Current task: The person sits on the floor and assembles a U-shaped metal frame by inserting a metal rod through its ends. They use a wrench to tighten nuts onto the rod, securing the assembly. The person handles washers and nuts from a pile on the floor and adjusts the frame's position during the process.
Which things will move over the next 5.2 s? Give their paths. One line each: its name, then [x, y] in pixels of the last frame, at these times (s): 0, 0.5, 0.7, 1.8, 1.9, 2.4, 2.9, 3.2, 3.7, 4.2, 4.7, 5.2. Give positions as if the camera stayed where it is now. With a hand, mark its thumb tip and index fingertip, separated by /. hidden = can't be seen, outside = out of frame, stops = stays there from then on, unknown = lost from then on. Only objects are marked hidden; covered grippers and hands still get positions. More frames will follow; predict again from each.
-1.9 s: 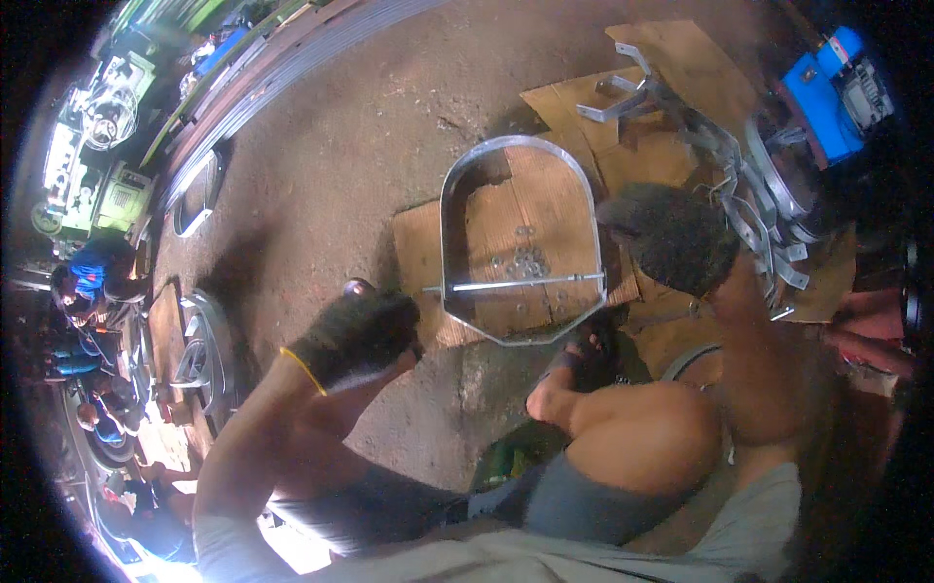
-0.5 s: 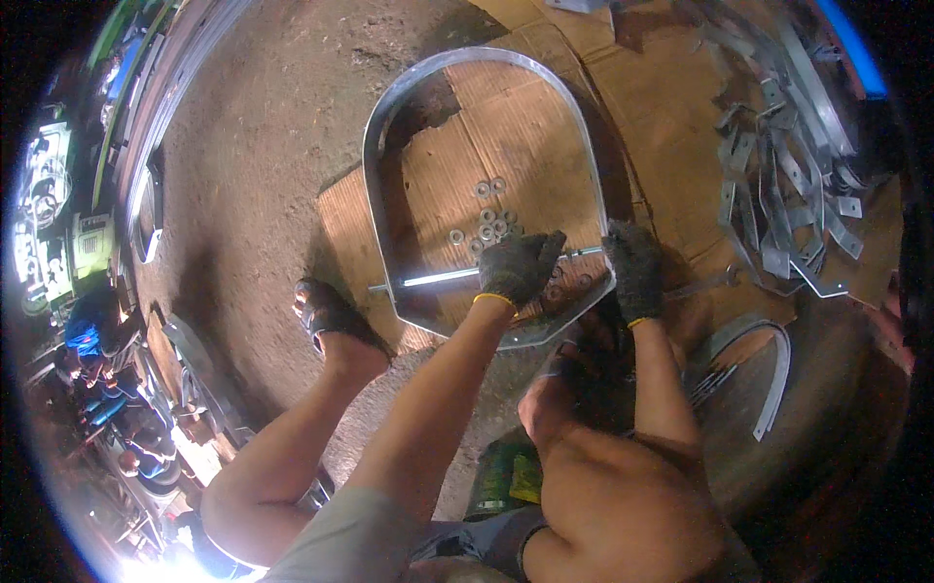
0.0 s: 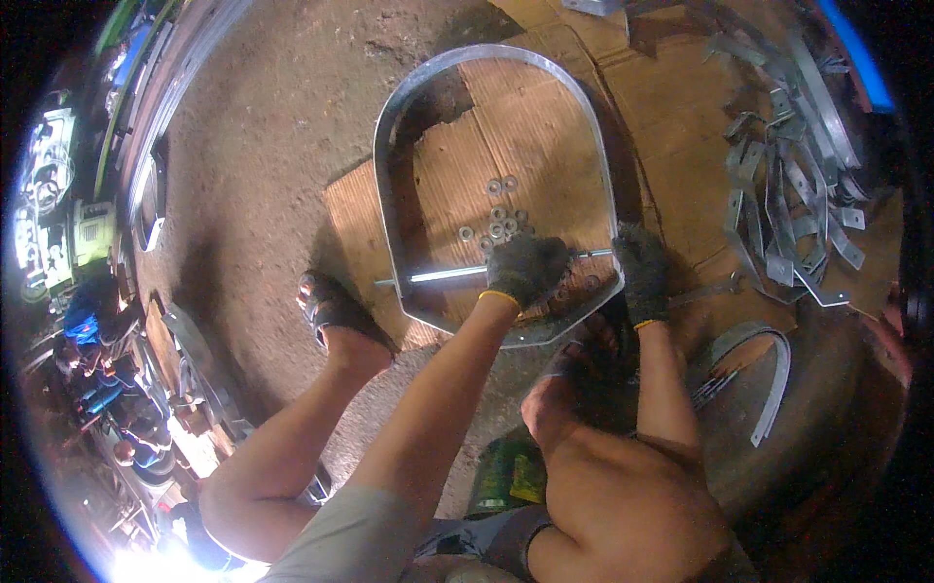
threaded metal rod: [493, 268] [498, 270] [501, 269] [490, 269] [499, 268] [505, 263] [505, 260] [512, 258] [524, 257] stops
left hand: [575, 251]/[554, 257] [566, 261]/[564, 253] [565, 260]/[563, 256] [395, 286]/[399, 285] [405, 283]/[411, 282] [412, 281]/[401, 272] [423, 281]/[400, 263] [423, 277]/[391, 262] [423, 279]/[405, 265] [421, 280]/[413, 268] stops

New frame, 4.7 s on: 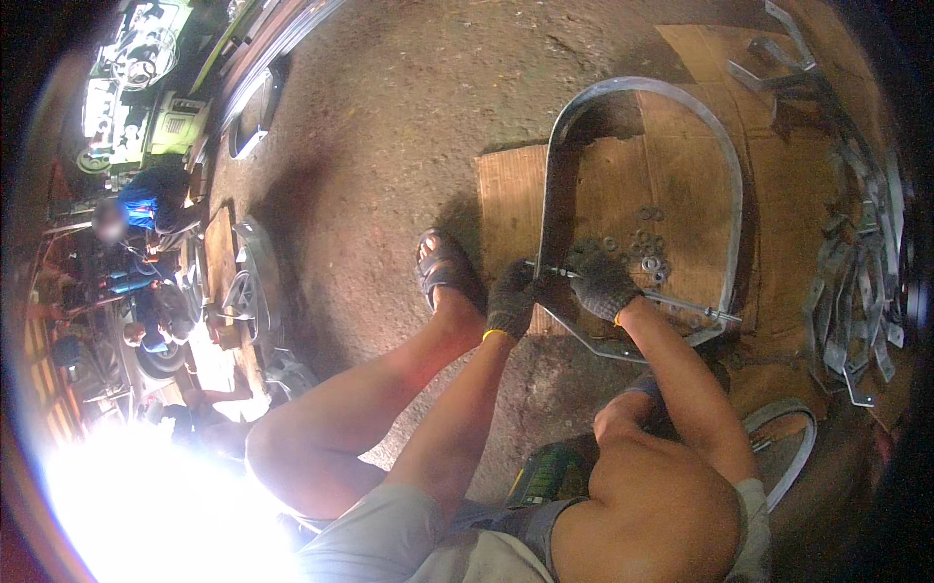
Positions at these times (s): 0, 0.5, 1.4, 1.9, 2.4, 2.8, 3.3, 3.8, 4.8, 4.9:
threaded metal rod: [635, 293] [635, 291] [625, 280] [619, 283] stops
left hand: [543, 280]/[537, 265] [540, 279]/[533, 264] [554, 276]/[534, 253] [648, 288]/[651, 284] [648, 289]/[654, 282] [655, 288]/[657, 283] [647, 291]/[651, 287] [655, 296]/[656, 285] [691, 321]/[691, 306] [691, 322]/[691, 306]
right hand: [580, 274]/[569, 264] [572, 267]/[568, 251] [591, 275]/[588, 261] [702, 325]/[718, 310] [710, 320]/[721, 311] [708, 325]/[717, 319] [709, 325]/[722, 313] [706, 322]/[726, 299] [704, 320]/[723, 305] [703, 321]/[721, 307]

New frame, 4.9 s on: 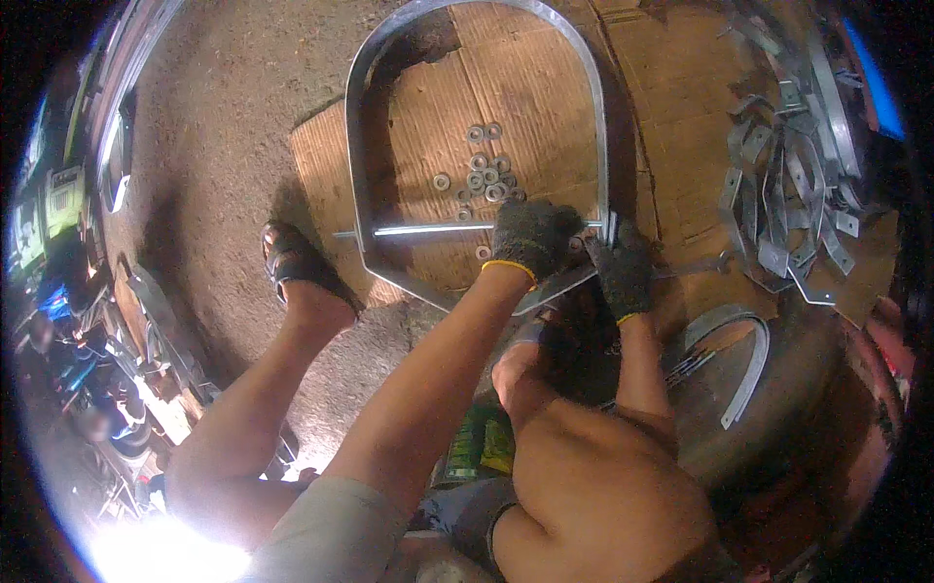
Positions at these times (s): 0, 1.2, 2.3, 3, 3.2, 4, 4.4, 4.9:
left hand: [570, 247]/[567, 228] [563, 230]/[559, 227] [563, 243]/[558, 242] [568, 244]/[561, 241] [568, 246]/[561, 243] [577, 250]/[570, 242] [582, 251]/[579, 236] [402, 247]/[380, 226]
right hand: [588, 241]/[609, 219] [594, 246]/[602, 224] [591, 262]/[601, 225] [597, 252]/[604, 219] [595, 256]/[610, 220] [592, 255]/[602, 218] [603, 252]/[615, 224] [611, 234]/[607, 227]

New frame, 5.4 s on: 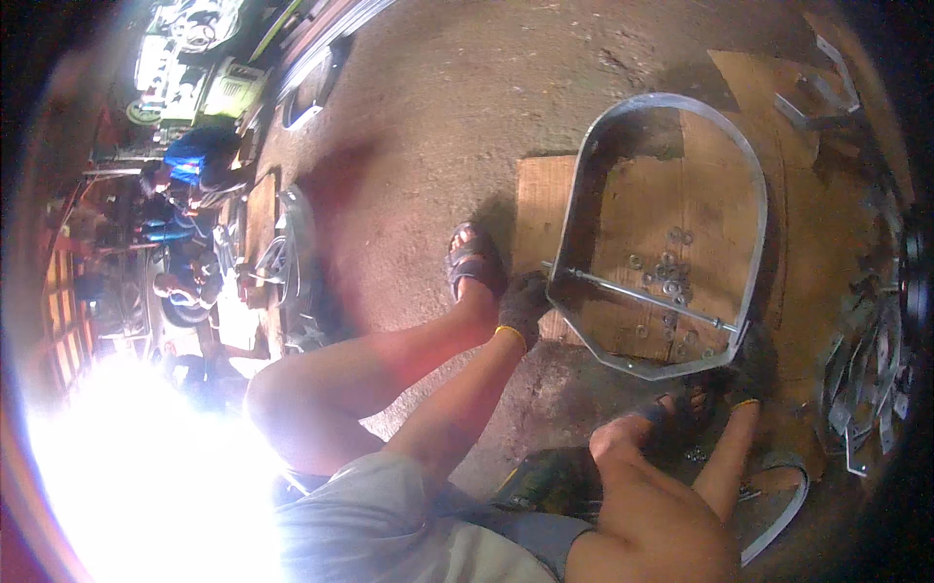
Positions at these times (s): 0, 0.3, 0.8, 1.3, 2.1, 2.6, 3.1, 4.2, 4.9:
left hand: [548, 289]/[550, 280] [547, 266]/[554, 263] [540, 264]/[544, 260] [536, 268]/[542, 263] [555, 268]/[564, 268] [556, 266]/[561, 270] [552, 272]/[559, 268] [546, 274]/[550, 267] [548, 267]/[548, 257]
right hand: [753, 330]/[747, 326] [752, 331]/[752, 326] [750, 336]/[749, 327] [733, 335]/[733, 328] [742, 352]/[746, 325] [747, 346]/[752, 325] [736, 348]/[745, 326] [748, 332]/[745, 324] [755, 339]/[759, 330]

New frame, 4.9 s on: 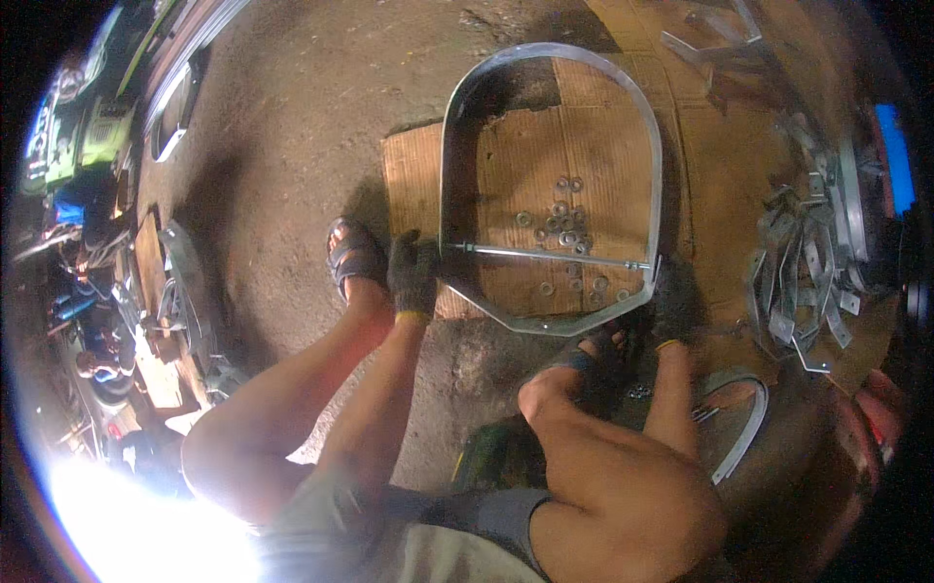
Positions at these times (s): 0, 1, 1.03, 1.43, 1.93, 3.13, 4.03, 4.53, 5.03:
left hand: [431, 242]/[429, 232] [421, 252]/[419, 243] [404, 246]/[401, 240] [414, 244]/[416, 238] [415, 238]/[413, 235] [425, 255]/[427, 242] [636, 380]/[636, 376] [643, 377]/[642, 368] [623, 351]/[635, 339]
right hand: [668, 270]/[670, 260] [659, 280]/[663, 278] [664, 277]/[668, 277] [656, 261]/[655, 258] [661, 262]/[659, 263] [654, 280]/[653, 268] [640, 392]/[649, 375] [650, 401]/[664, 379] [667, 352]/[682, 342]

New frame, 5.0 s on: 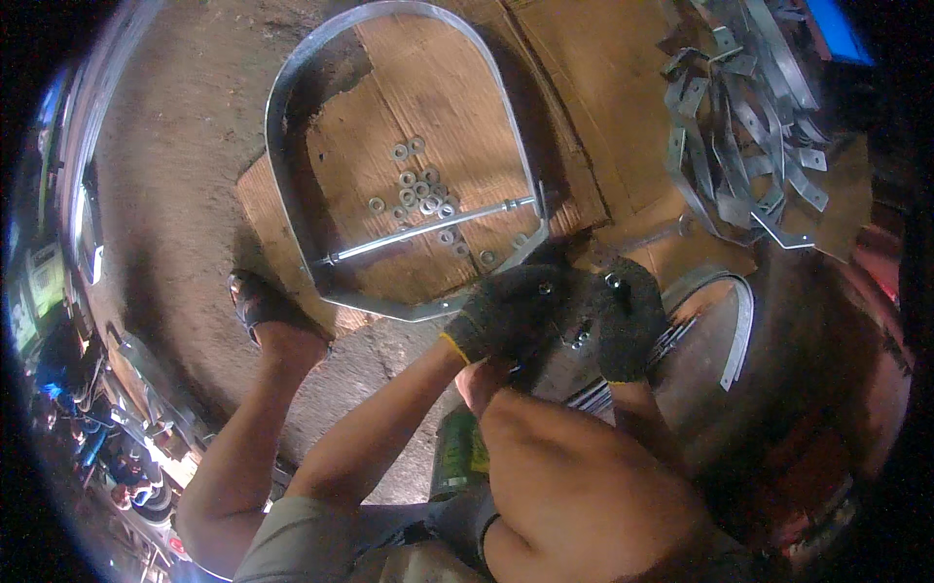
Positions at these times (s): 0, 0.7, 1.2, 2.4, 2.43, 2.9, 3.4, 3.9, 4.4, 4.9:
steel hex nut: [544, 289] [535, 281] [516, 273] hidden hidden hidden hidden hidden hidden hidden
steel hex nut: [611, 280] [608, 268] [586, 244] [562, 193] stops
left hand: [546, 300]/[556, 281] [532, 293]/[544, 269] [515, 284]/[519, 264] [465, 217]/[461, 217] [465, 217]/[461, 217] [464, 216]/[459, 216] [463, 217]/[464, 212] [464, 212]/[459, 213] [458, 217]/[461, 215] [468, 209]/[461, 213]
right hand: [595, 286]/[611, 268] [586, 275]/[602, 253] [586, 248]/[584, 233] [562, 192]/[563, 184] [562, 193]/[563, 184] [562, 193]/[561, 183] [562, 183]/[559, 177] [562, 184]/[558, 175] [564, 195]/[562, 183] [563, 188]/[558, 175]

